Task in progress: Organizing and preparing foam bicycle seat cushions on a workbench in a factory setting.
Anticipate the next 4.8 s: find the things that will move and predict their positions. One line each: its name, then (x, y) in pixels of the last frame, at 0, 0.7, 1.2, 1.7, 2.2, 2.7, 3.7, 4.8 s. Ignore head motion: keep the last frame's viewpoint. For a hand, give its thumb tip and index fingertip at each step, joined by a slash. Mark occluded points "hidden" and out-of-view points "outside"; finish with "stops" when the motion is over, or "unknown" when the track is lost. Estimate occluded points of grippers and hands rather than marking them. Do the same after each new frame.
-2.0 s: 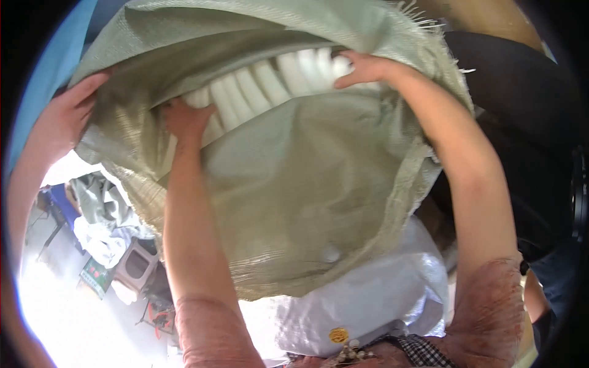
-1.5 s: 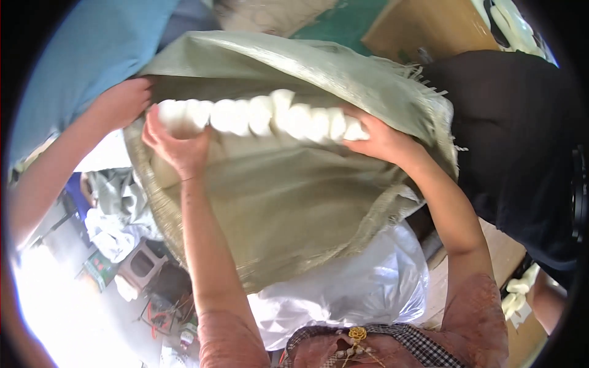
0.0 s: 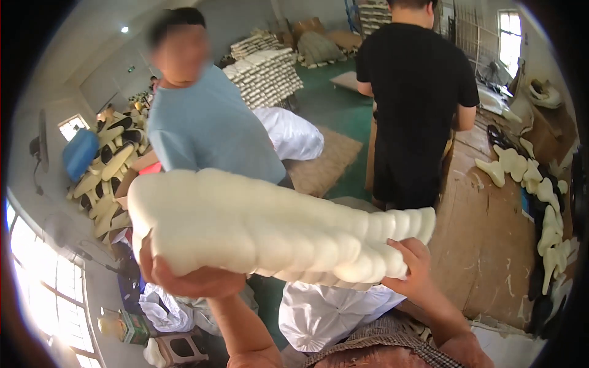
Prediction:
stack of cream foam seat cushions: (276, 235) outside hidden hidden hidden hidden hidden hidden
left hand: (236, 237)/(157, 253) (495, 317)/(522, 311) (519, 309)/(539, 284) (525, 326)/(546, 310) (522, 324)/(543, 310) (522, 328)/(544, 311) (515, 329)/(540, 306) unknown
right hand: (383, 276)/(390, 243) outside outside outside outside outside outside unknown

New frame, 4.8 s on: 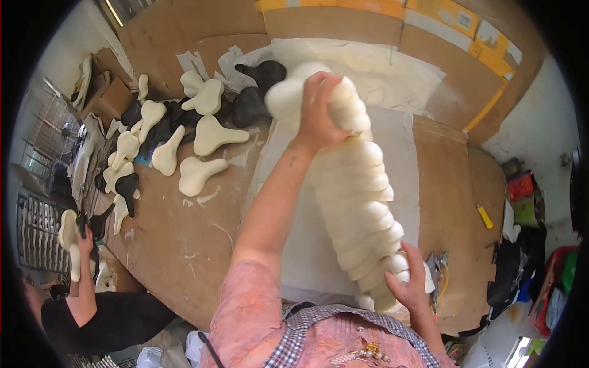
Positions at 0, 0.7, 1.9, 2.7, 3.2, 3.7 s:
stack of cream foam seat cushions: (350, 189) (324, 136) (305, 197) (393, 172) (394, 229) (326, 363)
black bicycle seat: (265, 74) (263, 72) (195, 154) stops
left hand: (352, 123)/(340, 80) (276, 81)/(265, 84) (236, 231)/(230, 224) (360, 262)/(339, 244) (356, 266)/(341, 253) outside/(269, 367)
right hand: (387, 278)/(399, 248) (377, 248)/(392, 217) (406, 240)/(411, 208) (391, 79)/(399, 66) (412, 120)/(419, 106) (307, 364)/(293, 358)

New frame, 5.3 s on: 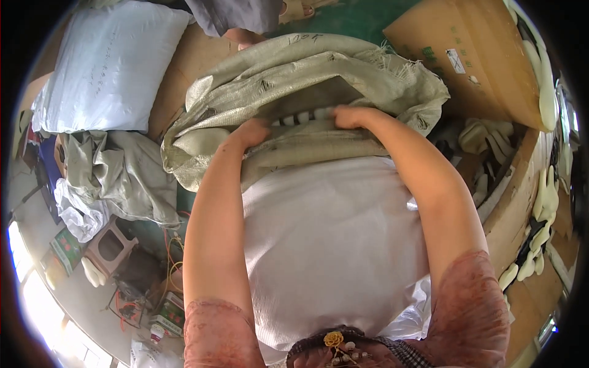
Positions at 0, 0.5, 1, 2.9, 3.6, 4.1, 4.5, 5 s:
green woven sack: (299, 97) (312, 83) (310, 81) (309, 103) (307, 109) stops
stack of cream foam seat cushions: (304, 117) (304, 117) hidden (329, 83) (295, 75) (298, 71) (304, 106) (301, 101)
left hand: (270, 134)/(271, 125) (287, 130)/(291, 117) (259, 67)/(249, 59) (251, 88)/(237, 80) (247, 92)/(232, 74) (251, 84)/(248, 69) (254, 123)/(256, 95) (261, 118)/(255, 94)
right hand: (336, 124)/(327, 124) (328, 71)/(327, 66) (330, 114)/(325, 107) (360, 92)/(370, 74) (346, 80)/(348, 67) (345, 79)/(344, 69) (350, 106)/(345, 100) (350, 104)/(343, 94)

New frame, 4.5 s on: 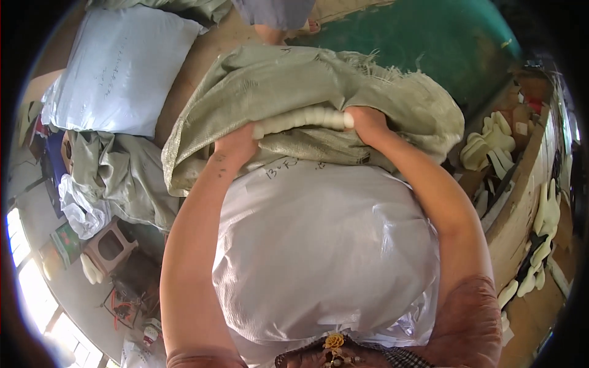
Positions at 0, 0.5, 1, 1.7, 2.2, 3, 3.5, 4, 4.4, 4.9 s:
stack of cream foam seat cushions: (302, 120) (299, 114) (214, 281) hidden outside outside outside outside outside outside
left hand: (253, 134)/(256, 107) (260, 130)/(255, 107) (148, 288)/(117, 267) unknown
right hand: (348, 119)/(343, 113) (348, 118)/(341, 108) (350, 290)/(357, 277) unknown

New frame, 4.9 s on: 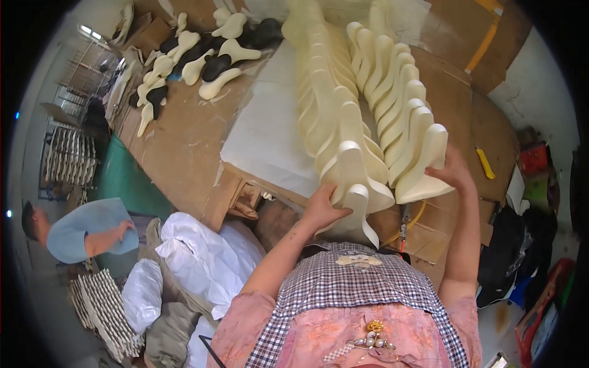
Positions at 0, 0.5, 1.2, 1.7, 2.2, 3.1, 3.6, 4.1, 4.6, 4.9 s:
stack of cream foam seat cushions: (396, 106) (402, 104) (385, 86) stops
cream foam seat cushion: (361, 212) (250, 163) (247, 125) (263, 131) (272, 133) (273, 127) (221, 92) (249, 133) (257, 136) (249, 136)
cream foam seat cushion: (350, 170) (245, 114) (265, 100) (254, 105) (257, 92) (256, 111) stops
metal spray gun: (405, 219) (405, 219) (405, 219) (405, 219) (412, 200) (340, 284) (337, 285) (295, 238) (289, 242) (278, 221)
left hand: (347, 210)/(333, 183) (242, 143)/(236, 131) (257, 148)/(248, 126) (249, 149)/(231, 135) (251, 150)/(245, 148) (276, 137)/(281, 119) (244, 108)/(250, 98) (260, 143)/(261, 137) (265, 154)/(264, 143) (261, 151)/(263, 140)
right hand: (428, 165)/(437, 133) (433, 167)/(441, 140) (259, 124)/(266, 105) (382, 248)/(377, 234) (413, 217)/(417, 191) (318, 300)/(353, 266) (311, 304)/(352, 266) (279, 256)/(305, 218) (279, 254)/(297, 223) (265, 241)/(288, 203)

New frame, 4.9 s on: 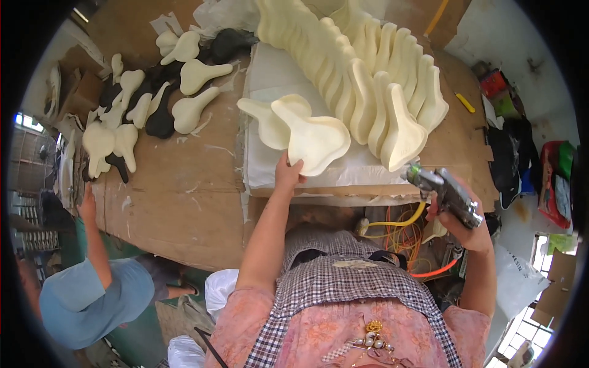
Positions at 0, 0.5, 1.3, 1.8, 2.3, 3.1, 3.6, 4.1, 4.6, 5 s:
cream foam seat cushion: (315, 140) (282, 121) (286, 183) (349, 198) (358, 204) (331, 229) (358, 184) (385, 154) (384, 142) (379, 128)
metal spray gun: (445, 193) (428, 198) (381, 181) (412, 196) (411, 212) (379, 227) (442, 222) (504, 241) (506, 240) (505, 193)
left hand: (299, 160)/(291, 149) (285, 138)/(279, 139) (289, 214)/(271, 204) (340, 224)/(327, 210) (346, 231)/(335, 214) (330, 255)/(312, 247) (349, 213)/(336, 198) (372, 179)/(362, 165) (362, 168)/(352, 155) (378, 154)/(356, 138)
right hand: (437, 217)/(438, 177) (424, 222)/(423, 184) (388, 202)/(372, 185) (420, 213)/(409, 202) (417, 224)/(409, 217) (391, 244)/(376, 236) (447, 239)/(440, 217) (500, 256)/(505, 229) (502, 254)/(507, 228) (506, 208)/(505, 182)

